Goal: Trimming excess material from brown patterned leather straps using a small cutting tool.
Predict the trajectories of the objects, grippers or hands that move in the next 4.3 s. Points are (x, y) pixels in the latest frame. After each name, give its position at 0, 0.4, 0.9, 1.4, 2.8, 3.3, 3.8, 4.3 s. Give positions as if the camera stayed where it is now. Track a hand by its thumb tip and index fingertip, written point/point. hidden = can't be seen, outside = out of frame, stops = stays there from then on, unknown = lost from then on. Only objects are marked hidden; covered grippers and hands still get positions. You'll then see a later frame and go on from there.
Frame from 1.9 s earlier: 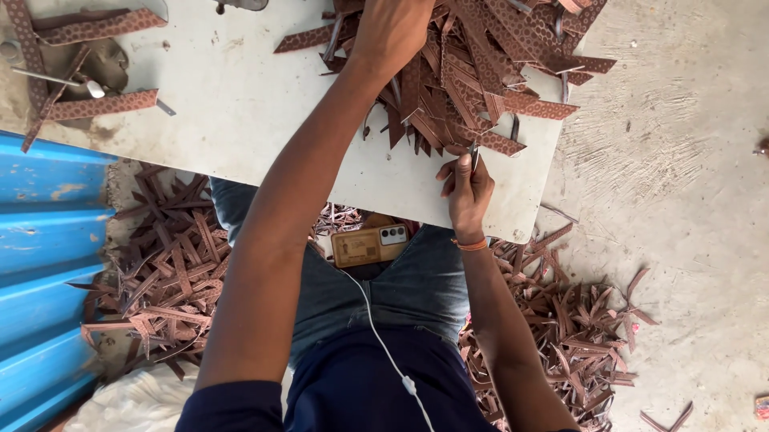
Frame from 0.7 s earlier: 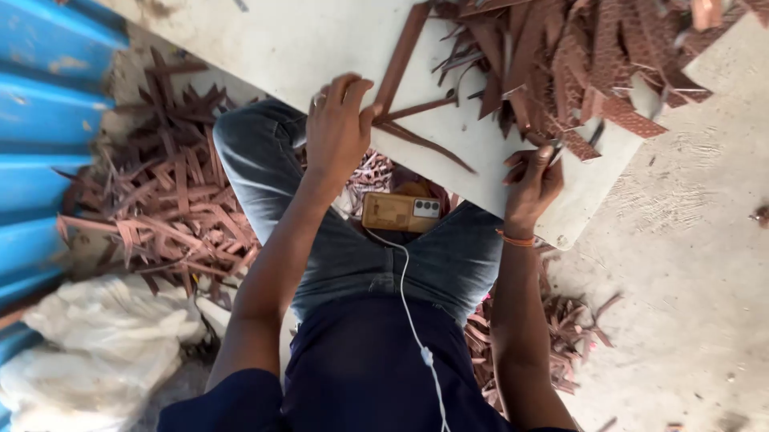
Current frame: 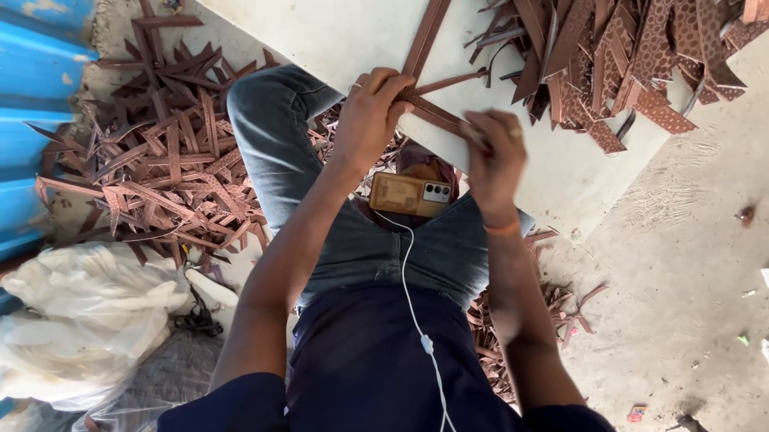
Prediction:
small red-handled thread snips: (473, 136) (458, 132) (469, 107) (431, 123) (446, 120) (436, 116) (450, 120) (440, 111)
brown V-shaped leather strap: (412, 88) (410, 90) (416, 90) (421, 82) (435, 95) (430, 90) stops
left hand: (412, 106)/(410, 80) (395, 103)/(394, 84) (415, 106)/(413, 91) (412, 119)/(414, 96) (428, 97)/(423, 98) (419, 108)/(417, 98) (422, 92)/(422, 94) (424, 101)/(418, 100)
right hand: (470, 125)/(471, 118) (453, 125)/(455, 113) (468, 99)/(464, 81) (424, 122)/(427, 116) (448, 123)/(449, 111) (443, 111)/(441, 101) (446, 119)/(459, 107) (443, 112)/(447, 103)

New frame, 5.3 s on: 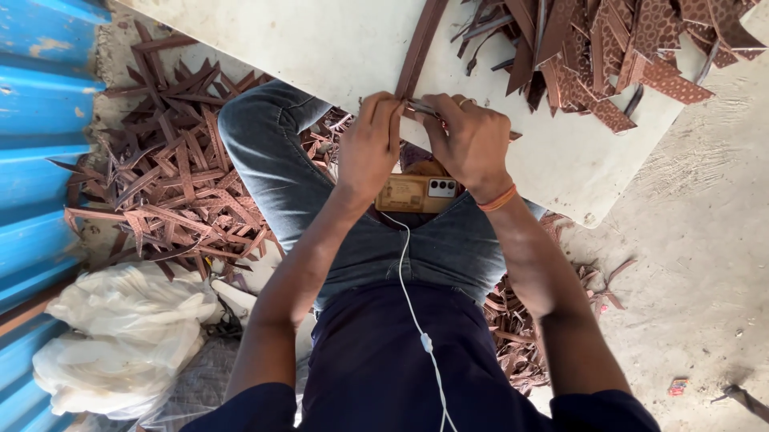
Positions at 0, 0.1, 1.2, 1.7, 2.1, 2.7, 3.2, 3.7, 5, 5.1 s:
small red-handled thread snips: (425, 112) (423, 108) (422, 113) (412, 112) (410, 112) (417, 120) (421, 115) (455, 167) (608, 143) (608, 142)
brown V-shaped leather strap: (405, 94) (405, 94) (403, 97) (402, 98) (400, 99) (402, 100) (404, 98) (450, 135) hidden hidden
left hand: (399, 110)/(395, 105) (405, 119)/(399, 113) (374, 96)/(378, 101) (370, 103)/(377, 105) (364, 104)/(373, 106) (360, 98)/(368, 101) (352, 100)/(366, 103) (255, 125)/(279, 133) outside outside
right hand: (421, 111)/(431, 99) (418, 109)/(427, 101) (417, 112)/(430, 106) (403, 115)/(424, 109) (400, 116)/(423, 112) (407, 124)/(429, 115) (405, 119)/(427, 111) (437, 172)/(448, 153) (608, 131)/(573, 126) (607, 130)/(572, 125)

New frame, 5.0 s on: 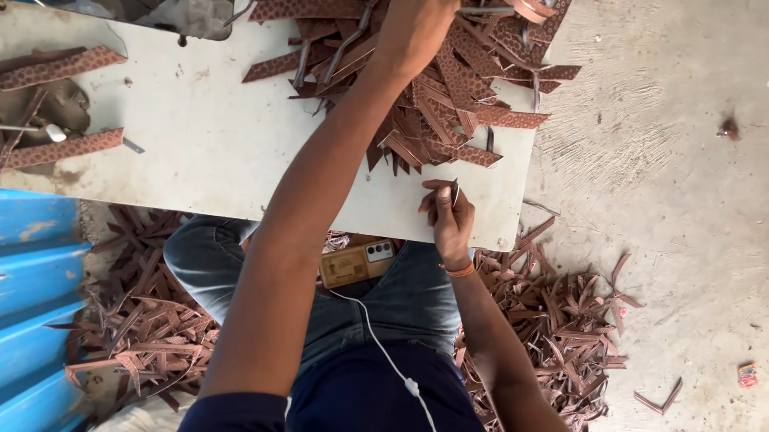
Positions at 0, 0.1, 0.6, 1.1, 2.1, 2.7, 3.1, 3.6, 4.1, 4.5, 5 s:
small red-handled thread snips: (455, 192) (455, 192) (452, 190) (430, 193) (271, 227) (285, 218) (283, 215) (283, 214) (277, 214) stops
brown V-shaped leather strap: hidden (473, 14) (260, 191) (257, 197) (259, 195) (270, 198) stops
left hand: (444, 4)/outside (443, 7)/(446, 5) (249, 195)/(254, 191) (238, 209)/(237, 194) (275, 215)/(264, 198) (270, 203)/(273, 202) (274, 202)/(275, 202) (273, 202)/(274, 203) (257, 201)/(265, 198) (261, 198)/(263, 196) (263, 202)/(268, 200)
right hand: (447, 185)/(426, 185) (445, 185)/(425, 185) (439, 184)/(422, 183) (412, 185)/(405, 185) (260, 230)/(255, 216) (291, 217)/(287, 207) (288, 216)/(285, 207) (286, 216)/(284, 205) (281, 212)/(280, 203) stops

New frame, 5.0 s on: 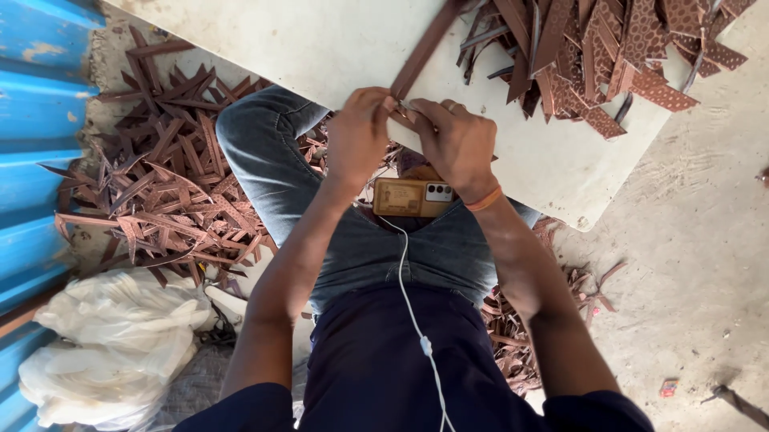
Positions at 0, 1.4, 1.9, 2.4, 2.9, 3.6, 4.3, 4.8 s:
small red-handled thread snips: (410, 113) (419, 117) (402, 113) (411, 112) (409, 116) (472, 171) (579, 142) (620, 151)
brown V-shaped leather strap: (399, 94) (401, 101) (401, 98) (401, 97) (401, 101) (447, 138) hidden hidden
left hand: (388, 100)/(389, 100) (386, 110)/(385, 105) (377, 92)/(376, 101) (380, 103)/(379, 103) (363, 113)/(368, 112) (185, 117)/(211, 122) (389, 160)/(391, 159) outside
right hand: (413, 112)/(417, 104) (413, 116)/(422, 109) (401, 117)/(413, 112) (399, 112)/(417, 107) (404, 116)/(416, 114) (456, 174)/(464, 161) (573, 142)/(545, 130) (621, 144)/(593, 132)

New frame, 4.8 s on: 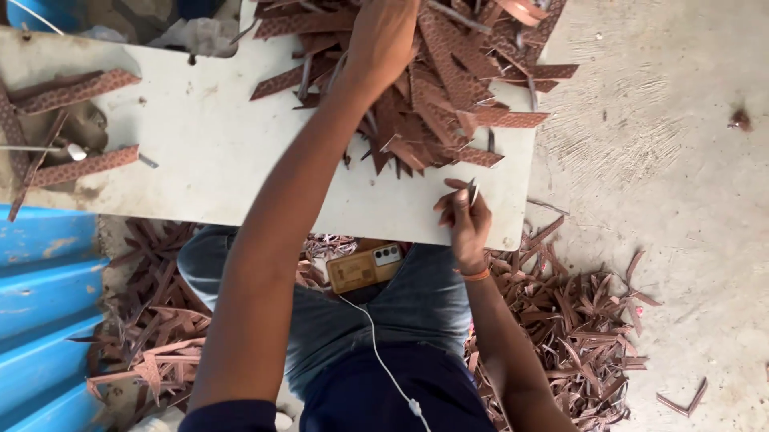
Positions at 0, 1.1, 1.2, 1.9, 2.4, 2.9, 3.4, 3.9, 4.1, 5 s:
small red-handled thread snips: (472, 192) (412, 222) (362, 249) (348, 252) (353, 247) (354, 246) (332, 246) (301, 202) (307, 206) (272, 236)
brown V-shaped leather strap: hidden (259, 201) (259, 204) (261, 213) (264, 218) (267, 213) (264, 216) (264, 218) (260, 218) (257, 218)
left hand: (407, 22)/outside (255, 208)/(264, 213) (254, 213)/(266, 219) (263, 216)/(259, 212) (261, 233)/(255, 220) (275, 220)/(265, 206) (279, 225)/(264, 208) (278, 228)/(265, 218) (278, 227)/(266, 219) (262, 220)/(259, 219)
right hand: (465, 189)/(448, 182) (387, 221)/(384, 210) (346, 240)/(348, 216) (354, 248)/(317, 227) (367, 248)/(334, 227) (368, 246)/(335, 226) (334, 243)/(310, 227) (307, 201)/(296, 192) (292, 211)/(291, 203) (277, 238)/(269, 223)

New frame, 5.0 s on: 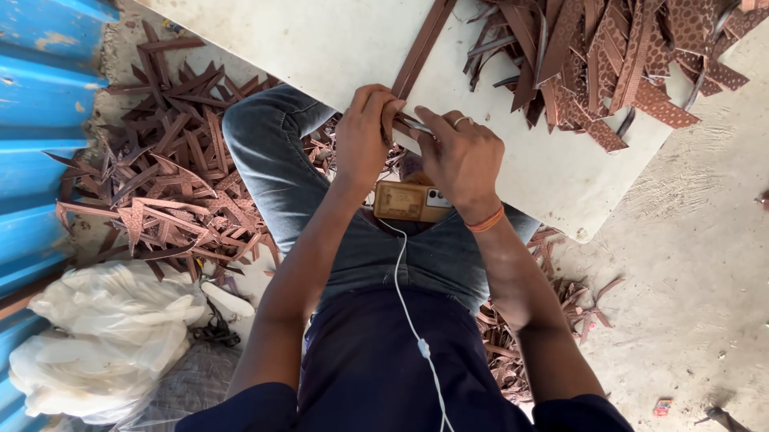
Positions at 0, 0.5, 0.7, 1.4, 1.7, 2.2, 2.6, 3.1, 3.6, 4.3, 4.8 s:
left hand: (396, 102)/(392, 100) (399, 106)/(394, 101) (397, 101)/(390, 101) (390, 113)/(393, 108) (386, 118)/(389, 115) (385, 111)/(387, 109) (375, 103)/(383, 101) (369, 105)/(380, 109) (370, 102)/(379, 104) (350, 97)/(365, 98) (365, 101)/(366, 108)
right hand: (419, 129)/(421, 108) (416, 127)/(415, 112) (412, 123)/(413, 113) (415, 122)/(418, 110) (414, 120)/(416, 114) (418, 127)/(415, 117) (417, 126)/(417, 116) (405, 122)/(414, 115) (404, 127)/(415, 122) (401, 120)/(409, 114) (403, 127)/(410, 113)

